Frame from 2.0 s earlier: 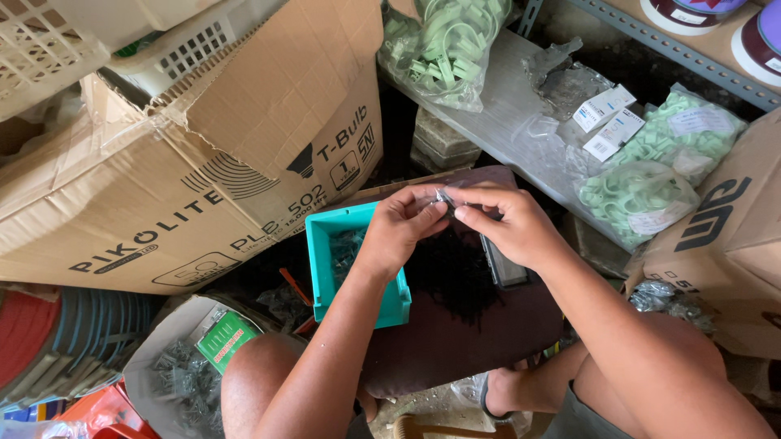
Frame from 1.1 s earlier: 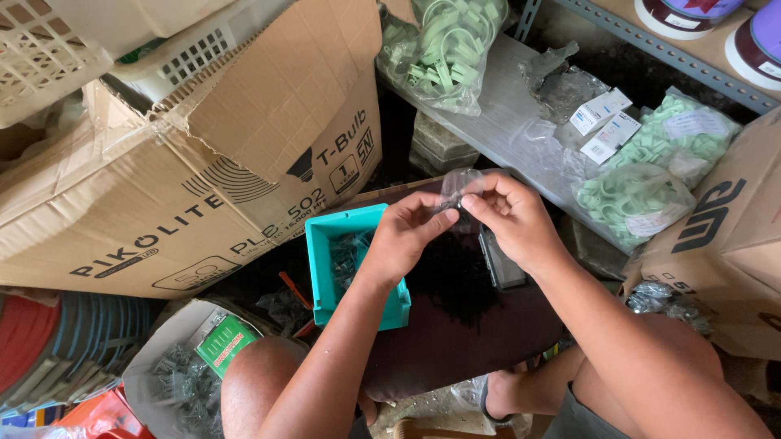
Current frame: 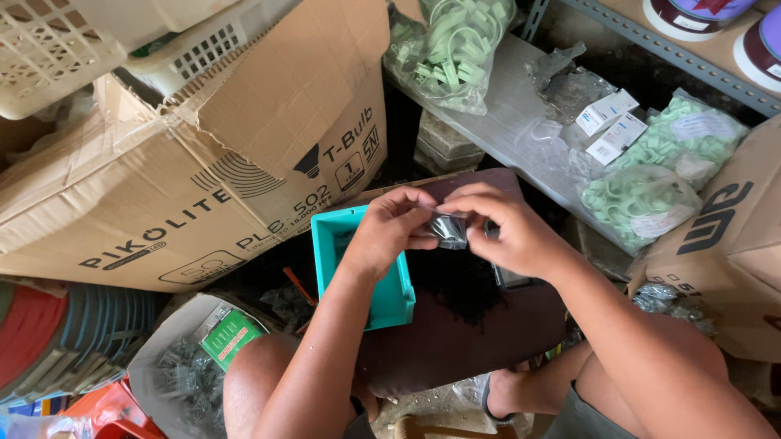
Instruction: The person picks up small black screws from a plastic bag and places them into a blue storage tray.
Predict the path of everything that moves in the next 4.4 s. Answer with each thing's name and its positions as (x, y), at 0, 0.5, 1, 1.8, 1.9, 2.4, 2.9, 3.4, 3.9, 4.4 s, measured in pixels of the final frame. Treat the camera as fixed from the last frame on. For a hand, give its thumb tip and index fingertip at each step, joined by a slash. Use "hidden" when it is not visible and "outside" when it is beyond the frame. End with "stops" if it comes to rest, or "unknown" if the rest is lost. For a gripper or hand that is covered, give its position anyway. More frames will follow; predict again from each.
small clear bag filled with black screws: (448, 229) (411, 226) (392, 233) (369, 240) stops
small clear plastic bag: hidden hidden hidden hidden hidden hidden hidden (488, 238) (471, 220) (468, 213)
left hand: (429, 211)/(434, 203) (372, 191)/(382, 186) (332, 175)/(344, 171) (349, 172)/(362, 168) (359, 173)/(372, 169) unknown
right hand: (469, 228)/(444, 209) (416, 231)/(410, 219) (365, 241)/(371, 246) (387, 223)/(397, 225) (423, 210)/(436, 217) (509, 249)/(504, 236) (500, 236)/(505, 238) (488, 232)/(476, 232) (487, 208)/(478, 213) (491, 202)/(484, 206)

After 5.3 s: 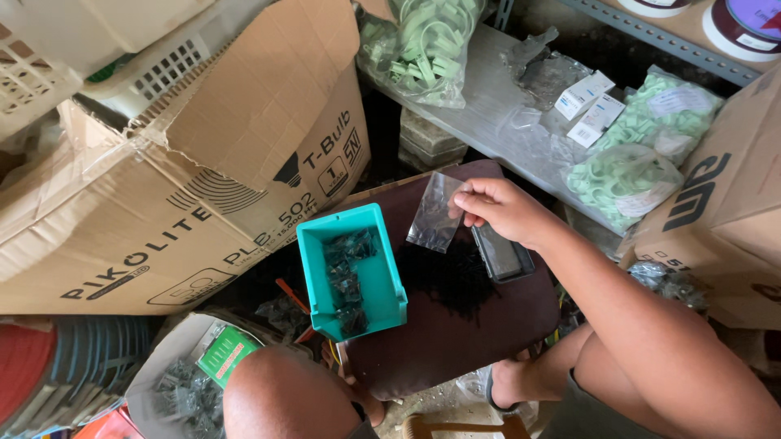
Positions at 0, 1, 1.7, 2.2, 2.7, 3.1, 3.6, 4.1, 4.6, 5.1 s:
small clear plastic bag: (437, 212) (429, 215) (429, 201) (431, 202) (427, 201) (429, 210) (443, 218) (440, 224) (438, 209) (433, 195)
left hand: (370, 195)/(367, 187) (431, 218)/(429, 216) (425, 198)/(436, 214) (425, 202)/(433, 213) (420, 201)/(428, 212) (423, 210)/(429, 213) (437, 220)/(439, 214) (438, 220)/(441, 214) (422, 209)/(416, 190) (397, 190)/(419, 184)
right hand: (455, 200)/(453, 206) (447, 202)/(443, 210) (453, 254)/(457, 257) (444, 265)/(449, 267) (434, 261)/(437, 257) (450, 189)/(439, 184) (471, 187)/(472, 170) (460, 204)/(460, 195) (466, 199)/(464, 193) (459, 213)/(461, 198)

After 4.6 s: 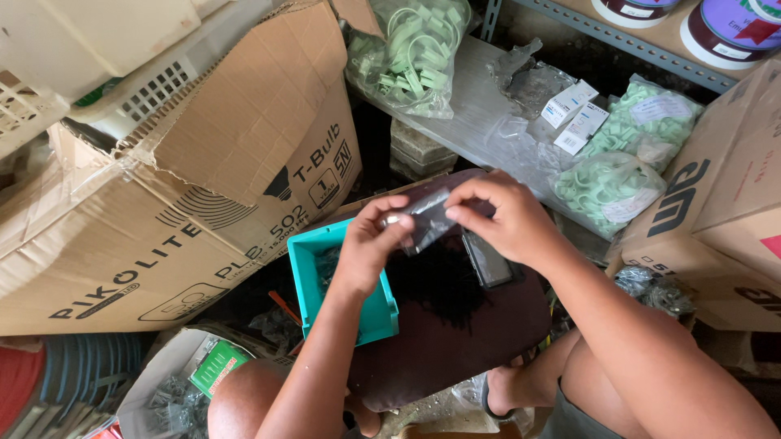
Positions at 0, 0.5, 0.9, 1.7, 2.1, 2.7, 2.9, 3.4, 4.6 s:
small clear plastic bag: (426, 219) (421, 206) (427, 221) (403, 206) (408, 209) (404, 205) (404, 204) (403, 204) (411, 209)
left hand: (410, 220)/(405, 201) (385, 202)/(407, 195) (396, 208)/(413, 201) (366, 197)/(388, 192) (371, 198)/(392, 192) (364, 195)/(385, 188) (365, 196)/(385, 189) (364, 198)/(383, 189) (379, 201)/(400, 196)
right hand: (452, 210)/(450, 204) (446, 224)/(448, 209) (433, 240)/(434, 231) (440, 208)/(437, 206) (416, 277)/(410, 274) (418, 261)/(410, 258) (417, 234)/(416, 237) (453, 179)/(456, 166) (421, 234)/(416, 222)

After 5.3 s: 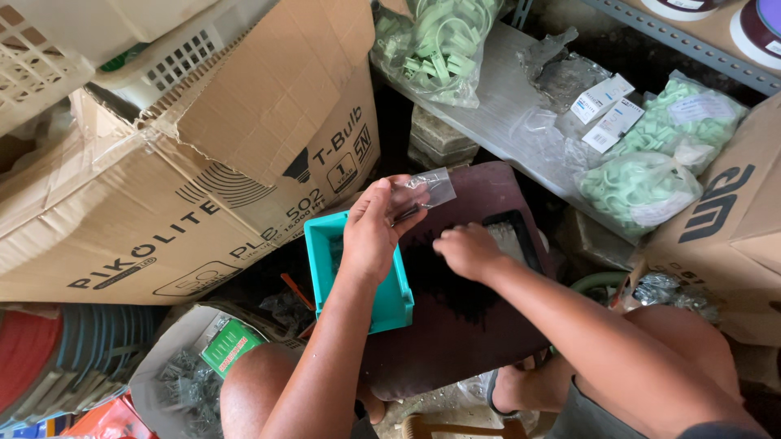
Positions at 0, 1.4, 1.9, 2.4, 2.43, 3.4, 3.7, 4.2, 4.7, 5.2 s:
right hand: (445, 251)/(443, 254) (476, 170)/(478, 149) (432, 207)/(428, 190) (447, 207)/(443, 193) (449, 203)/(446, 191) (422, 273)/(414, 269) (425, 263)/(424, 263) (427, 215)/(426, 216) (470, 182)/(467, 163) (461, 183)/(465, 171)

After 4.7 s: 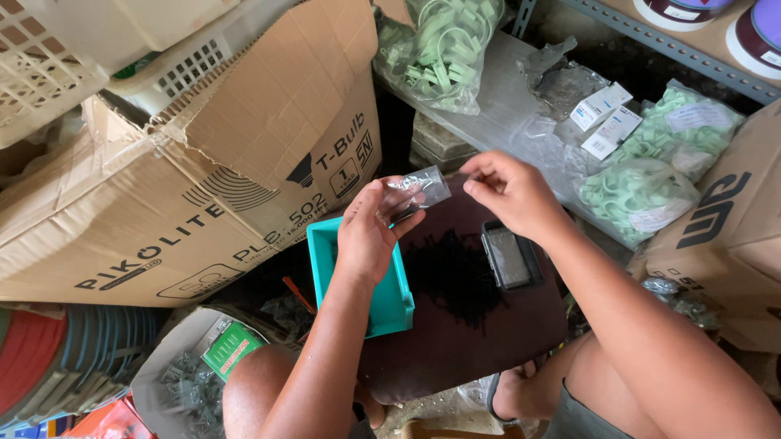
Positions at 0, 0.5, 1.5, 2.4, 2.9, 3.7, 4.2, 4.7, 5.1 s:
right hand: (470, 187)/(468, 168) (462, 188)/(466, 176) (441, 215)/(439, 198) (447, 232)/(448, 234) (429, 269)/(428, 269) (440, 243)/(436, 234) (467, 185)/(461, 167) (472, 171)/(466, 166) (471, 180)/(468, 170)

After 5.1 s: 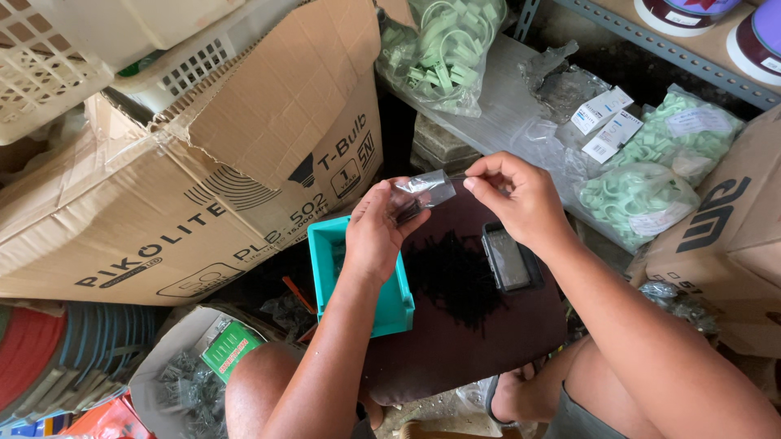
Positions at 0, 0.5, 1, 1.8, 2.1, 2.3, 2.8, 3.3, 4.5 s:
left hand: (385, 184)/(403, 179) (391, 186)/(410, 181) (401, 189)/(420, 185) (402, 189)/(419, 184) (395, 189)/(414, 184) (385, 185)/(405, 179) (381, 184)/(400, 178) (379, 184)/(397, 178) (401, 189)/(420, 183)
right hand: (472, 182)/(470, 172) (462, 189)/(463, 180) (421, 212)/(414, 194) (439, 228)/(435, 214) (449, 213)/(449, 203) (469, 184)/(464, 179) (444, 261)/(441, 264) (437, 250)/(440, 247) (434, 213)/(423, 191)

